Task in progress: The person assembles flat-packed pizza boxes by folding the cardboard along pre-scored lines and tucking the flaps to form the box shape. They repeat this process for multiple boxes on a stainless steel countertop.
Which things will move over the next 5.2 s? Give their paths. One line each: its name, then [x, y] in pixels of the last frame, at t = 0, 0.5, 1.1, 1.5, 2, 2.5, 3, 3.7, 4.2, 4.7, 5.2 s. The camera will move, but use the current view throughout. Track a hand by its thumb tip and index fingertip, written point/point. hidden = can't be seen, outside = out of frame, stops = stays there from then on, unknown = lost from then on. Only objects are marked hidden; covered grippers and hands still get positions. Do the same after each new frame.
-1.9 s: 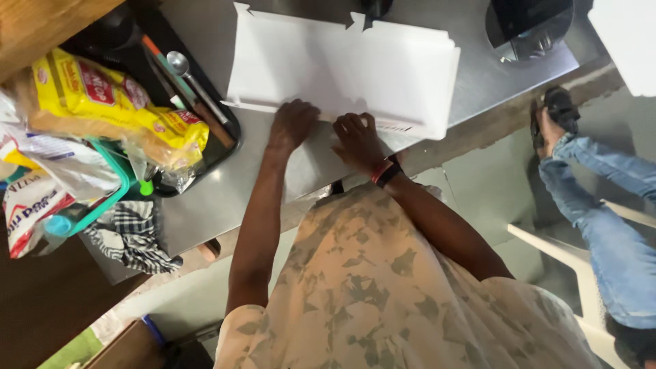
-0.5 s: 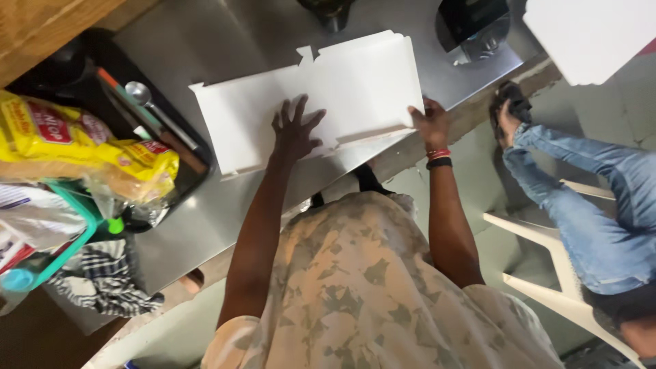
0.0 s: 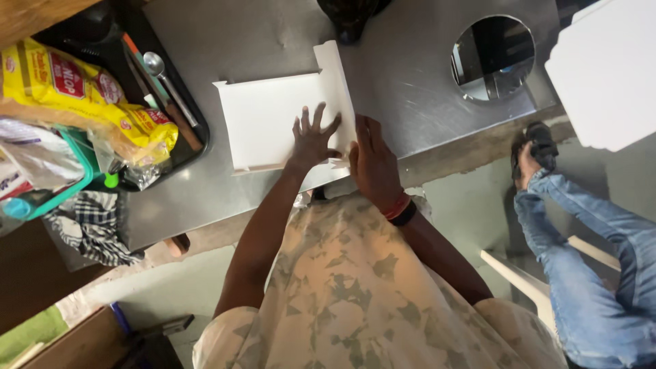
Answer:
white cardboard pizza box: [297, 118] [311, 128] [321, 139] [321, 144] [332, 118] [260, 126] [260, 117] [264, 112] [265, 110] [282, 101] [262, 119]
left hand: [340, 159]/[339, 116] [354, 160]/[345, 119] [348, 150]/[333, 128] [280, 144]/[248, 137] [244, 135]/[240, 134] [235, 225]/[235, 229] [290, 184]/[275, 189] [331, 148]/[328, 150] [336, 143]/[333, 151] [336, 144]/[336, 152] [343, 146]/[344, 157]
right hand: [360, 145]/[363, 116] [373, 133]/[372, 102] [352, 143]/[362, 114] [401, 138]/[422, 107] [387, 155]/[382, 136] [364, 155]/[365, 142] [345, 179]/[353, 165] [341, 168]/[339, 166] [340, 170]/[336, 168] [335, 174]/[336, 175] [350, 163]/[350, 162]

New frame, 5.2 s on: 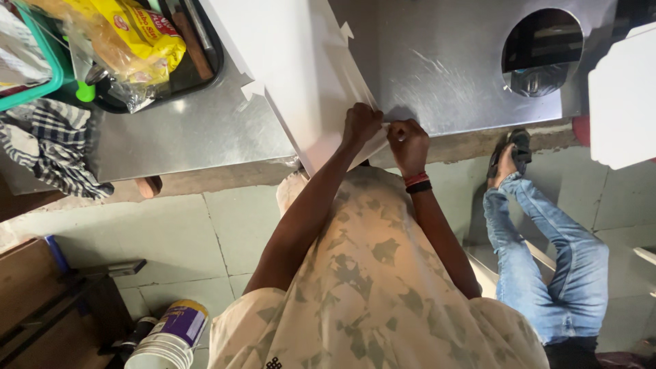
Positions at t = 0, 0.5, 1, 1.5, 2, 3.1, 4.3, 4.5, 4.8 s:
white cardboard pizza box: [299, 64] [298, 64] [301, 67] [312, 57] [308, 60] [310, 58] [311, 62] [303, 59] [294, 61]
left hand: [377, 112]/[374, 124] [379, 112]/[375, 122] [339, 113]/[345, 105] [312, 145]/[315, 145] [327, 139]/[326, 142] [335, 127]/[335, 130] [344, 132]/[343, 133] [329, 136]/[329, 123] [254, 117]/[243, 103]
right hand: [391, 130]/[392, 128] [385, 130]/[384, 129] [405, 131]/[400, 124] [330, 178]/[335, 168] [348, 159]/[354, 161] [357, 143]/[358, 143] [358, 137]/[361, 136] [377, 131]/[382, 131] [347, 133]/[351, 121]

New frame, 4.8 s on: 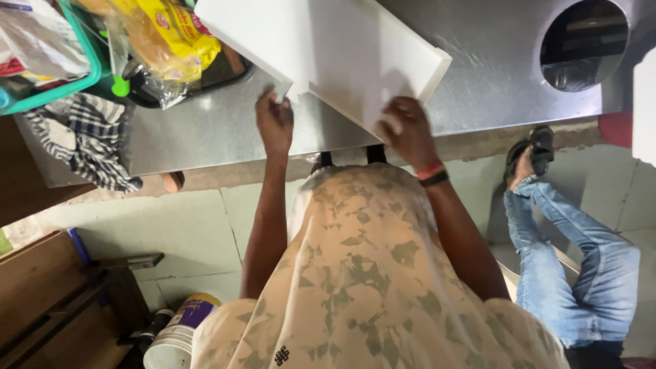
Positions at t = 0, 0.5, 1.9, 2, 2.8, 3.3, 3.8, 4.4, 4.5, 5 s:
white cardboard pizza box: [333, 49] [339, 48] [349, 63] [348, 57] [343, 60] [359, 53] [360, 57] [359, 64] stops
left hand: [288, 105]/[279, 90] [302, 97]/[301, 89] [305, 98]/[301, 97] [311, 102]/[304, 101] [401, 109]/[395, 82] [394, 93]/[390, 99] [389, 90]/[388, 89] [392, 93]/[391, 95] [392, 94]/[393, 97] [387, 89]/[385, 87]
right hand: [382, 124]/[386, 112] [341, 105]/[341, 101] [321, 101]/[325, 102] [320, 101]/[321, 101] [406, 42]/[408, 43] [413, 67]/[410, 70] [408, 76]/[405, 85] [406, 83]/[402, 87] [405, 83]/[403, 86] [400, 85]/[406, 93]

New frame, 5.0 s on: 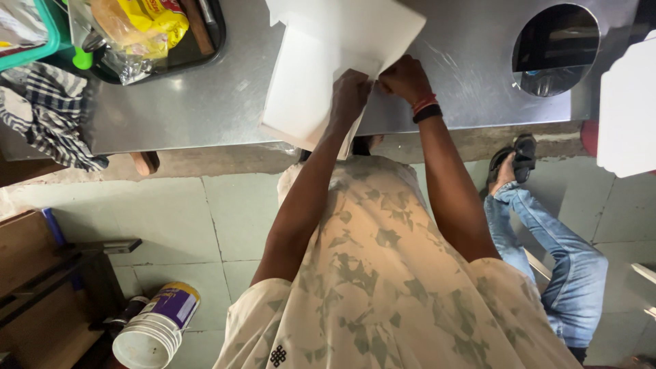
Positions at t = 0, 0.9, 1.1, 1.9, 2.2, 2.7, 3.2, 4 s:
white cardboard pizza box: [333, 53] [330, 44] [328, 39] [335, 34] [337, 30] [342, 23] [318, 13] [318, 13]
black smartphone: hidden hidden hidden hidden hidden [493, 157] [311, 115] [136, 141]
left hand: [369, 82]/[366, 80] [371, 77]/[366, 69] [380, 74]/[372, 54] [375, 67]/[372, 70] [378, 66]/[371, 71] [376, 71]/[370, 67] [252, 157]/[291, 107] [111, 133]/[116, 140]
right hand: [382, 79]/[389, 87] [394, 116]/[397, 117] [399, 172]/[401, 173] [401, 181]/[399, 162] [431, 234]/[434, 218] [521, 173]/[528, 186] [340, 152]/[339, 143] [424, 128]/[422, 126]

